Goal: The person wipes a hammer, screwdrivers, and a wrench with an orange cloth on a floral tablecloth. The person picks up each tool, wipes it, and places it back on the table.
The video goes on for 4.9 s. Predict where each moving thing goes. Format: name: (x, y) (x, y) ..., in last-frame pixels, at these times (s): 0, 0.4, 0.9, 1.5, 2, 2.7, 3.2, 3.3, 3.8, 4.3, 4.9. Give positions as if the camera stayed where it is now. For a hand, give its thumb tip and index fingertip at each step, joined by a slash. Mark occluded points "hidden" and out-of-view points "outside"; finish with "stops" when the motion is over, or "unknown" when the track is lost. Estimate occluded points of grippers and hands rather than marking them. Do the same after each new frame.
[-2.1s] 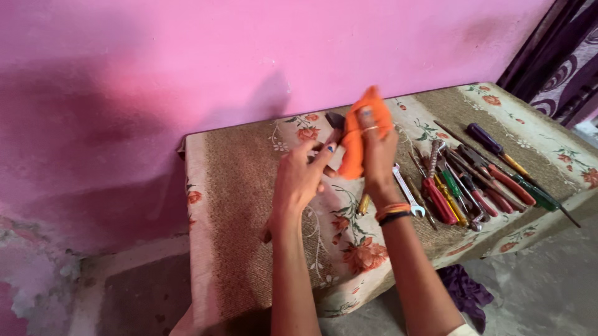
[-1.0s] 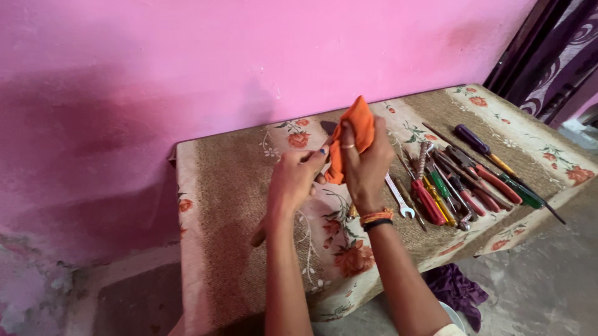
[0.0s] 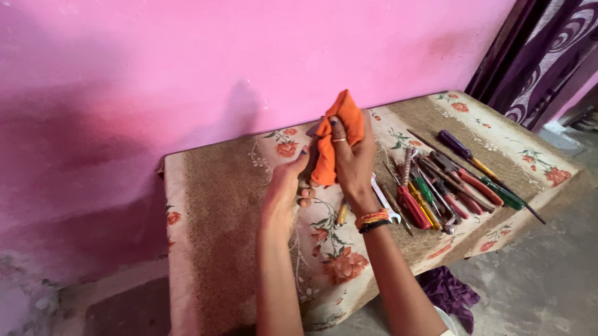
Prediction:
wooden-handled hammer: (308, 168) (298, 168) (340, 188) (345, 176) (352, 173) (345, 162) (341, 155) (342, 152) (349, 160) (345, 170) (360, 173)
orange cloth: (336, 135) (364, 136) (372, 137) (370, 123) (386, 124) (371, 139) (352, 152) (353, 152) (366, 162) (308, 141) (357, 163)
left hand: (306, 150)/(316, 169) (300, 146)/(311, 162) (347, 168)/(353, 191) (349, 156)/(345, 175) (355, 153)/(363, 171) (339, 137)/(351, 149) (320, 141)/(325, 152) (311, 140)/(294, 149) (335, 136)/(330, 144) (286, 136)/(286, 148) (332, 133)/(327, 135)
right hand: (335, 121)/(337, 115) (380, 115)/(370, 109) (377, 116)/(367, 121) (365, 115)/(372, 112) (385, 119)/(381, 110) (377, 125)/(363, 124) (345, 136)/(336, 139) (344, 143)/(339, 149) (348, 164)/(343, 144) (312, 165)/(320, 131) (341, 165)/(336, 151)

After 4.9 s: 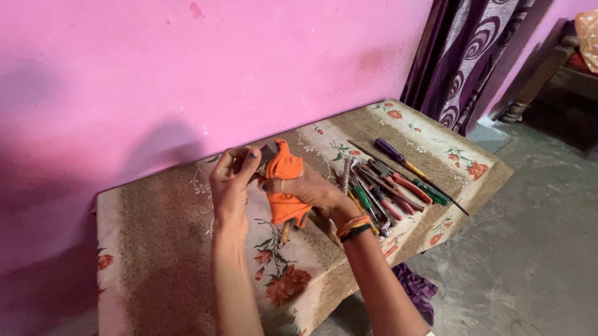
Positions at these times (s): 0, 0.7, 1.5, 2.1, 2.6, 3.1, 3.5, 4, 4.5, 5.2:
wooden-handled hammer: (290, 191) (288, 189) (286, 185) (288, 183) (276, 182) (270, 179) (274, 176) (272, 180) (269, 176) (268, 162)
orange cloth: (285, 182) (285, 180) (283, 172) (271, 174) (304, 189) (299, 180) (311, 181) (305, 185) (291, 174) (294, 179)
left hand: (257, 156)/(254, 158) (253, 150)/(250, 154) (263, 143)/(258, 145) (241, 146)/(240, 151) (230, 150)/(231, 155) (212, 160)/(213, 168) (207, 154)/(211, 154) (207, 156)/(210, 159) (212, 153)/(212, 158) (255, 146)/(267, 142)
right hand: (268, 186)/(265, 173) (269, 193)/(264, 177) (272, 183)/(271, 171) (276, 181)/(278, 161) (297, 210)/(292, 192) (296, 191)/(302, 177) (299, 200)/(299, 184) (297, 207)/(298, 192) (296, 192)/(289, 167) (278, 193)/(277, 172)

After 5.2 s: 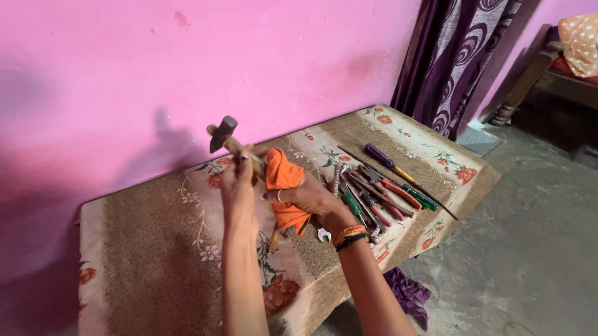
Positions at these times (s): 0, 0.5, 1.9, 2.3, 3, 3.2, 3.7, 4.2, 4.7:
wooden-handled hammer: (259, 170) (234, 153) (275, 198) (271, 196) (278, 198) (282, 195) (282, 190) (271, 189) (281, 193)
orange cloth: (286, 187) (327, 151) (321, 160) (316, 156) (322, 156) (335, 156) (360, 152) (336, 149) (331, 164)
left hand: (246, 154)/(259, 149) (239, 149)/(237, 134) (289, 199)/(285, 188) (288, 194)/(289, 194) (301, 193)/(294, 179) (301, 192)/(294, 175) (294, 186)/(289, 179) (288, 184)/(280, 181) (297, 191)/(289, 174)
right hand: (269, 201)/(269, 180) (313, 148)/(318, 141) (319, 154)/(318, 151) (312, 163)/(312, 150) (322, 162)/(319, 164) (335, 143)/(334, 137) (367, 145)/(380, 137) (331, 151)/(332, 139) (332, 147)/(311, 162)

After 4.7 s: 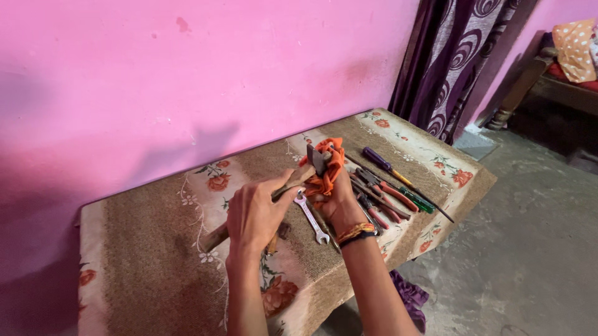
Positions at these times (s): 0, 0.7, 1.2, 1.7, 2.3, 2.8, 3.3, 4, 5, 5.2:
wooden-handled hammer: (278, 194) (272, 195) (271, 211) (259, 198) (256, 196) (264, 220) (259, 201) (249, 199) (239, 196) (244, 199)
orange cloth: (327, 166) (322, 164) (313, 160) (330, 154) (328, 168) (291, 159) (300, 162) (292, 161) (281, 164) (290, 161)
left hand: (293, 192)/(286, 176) (286, 196)/(280, 183) (280, 191)/(286, 207) (275, 199)/(272, 193) (275, 200)/(267, 192) (271, 200)/(277, 214) (274, 195)/(276, 200) (262, 191)/(263, 203) (255, 186)/(257, 189) (259, 193)/(259, 191)
right hand: (329, 149)/(308, 164) (321, 162)/(310, 161) (313, 165)/(307, 172) (325, 148)/(331, 149) (334, 155)/(324, 156) (284, 163)/(294, 159) (293, 170)/(293, 169) (274, 167)/(282, 158) (274, 167)/(287, 156) (288, 165)/(288, 172)

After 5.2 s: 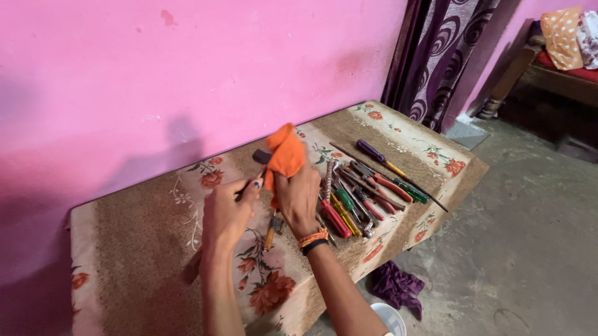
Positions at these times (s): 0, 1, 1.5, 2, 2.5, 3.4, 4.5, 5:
wooden-handled hammer: (238, 196) (217, 192) (222, 200) (224, 223) (218, 238) stops
orange cloth: (284, 157) (270, 156) (311, 159) (335, 166) (368, 164) (400, 180) (402, 191) (385, 194)
left hand: (253, 189)/(254, 187) (230, 182)/(235, 189) (235, 195)/(229, 195) (236, 216)/(228, 209) (239, 217)/(222, 202) (337, 204)/(319, 195) (345, 193)/(337, 184) (343, 191)/(335, 182)
right hand: (283, 161)/(283, 167) (265, 157)/(261, 150) (302, 154)/(303, 152) (330, 160)/(328, 159) (362, 160)/(365, 155) (394, 178)/(409, 178) (391, 195)/(398, 193) (380, 202)/(389, 191)

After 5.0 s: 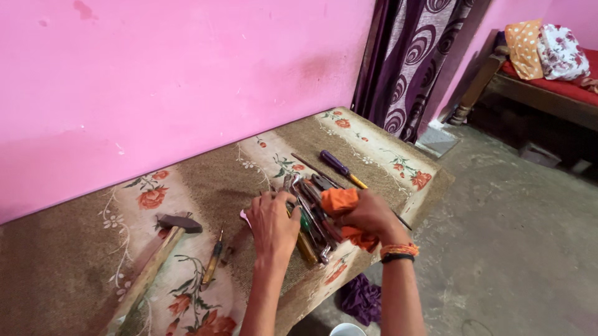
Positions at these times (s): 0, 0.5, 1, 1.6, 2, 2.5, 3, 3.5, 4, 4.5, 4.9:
orange cloth: (345, 213) (394, 198) (396, 219) (403, 200) (371, 189) (346, 189) (312, 165) (325, 185) (348, 180) (326, 186) (264, 162)
long screwdriver with purple handle and yellow sleeve: (360, 183) (360, 183) (359, 186) (347, 183) (308, 195) (284, 189) (275, 207) (276, 203) (292, 197) (241, 194) (213, 198)
left hand: (298, 211)/(290, 200) (297, 215)/(290, 205) (303, 213)/(297, 205) (299, 201)/(285, 179) (288, 204)/(279, 187) (267, 200)/(265, 197) (263, 216)/(275, 223) (257, 214)/(258, 199) (250, 214)/(242, 193) (181, 189)/(187, 185) (158, 191)/(155, 178)
right hand: (339, 222)/(350, 210) (388, 198)/(404, 199) (390, 213)/(405, 218) (393, 199)/(406, 200) (364, 190)/(368, 188) (385, 171)/(349, 170) (344, 142)/(310, 160) (354, 174)/(325, 172) (380, 176)/(345, 170) (353, 173)/(328, 167) (253, 166)/(262, 142)

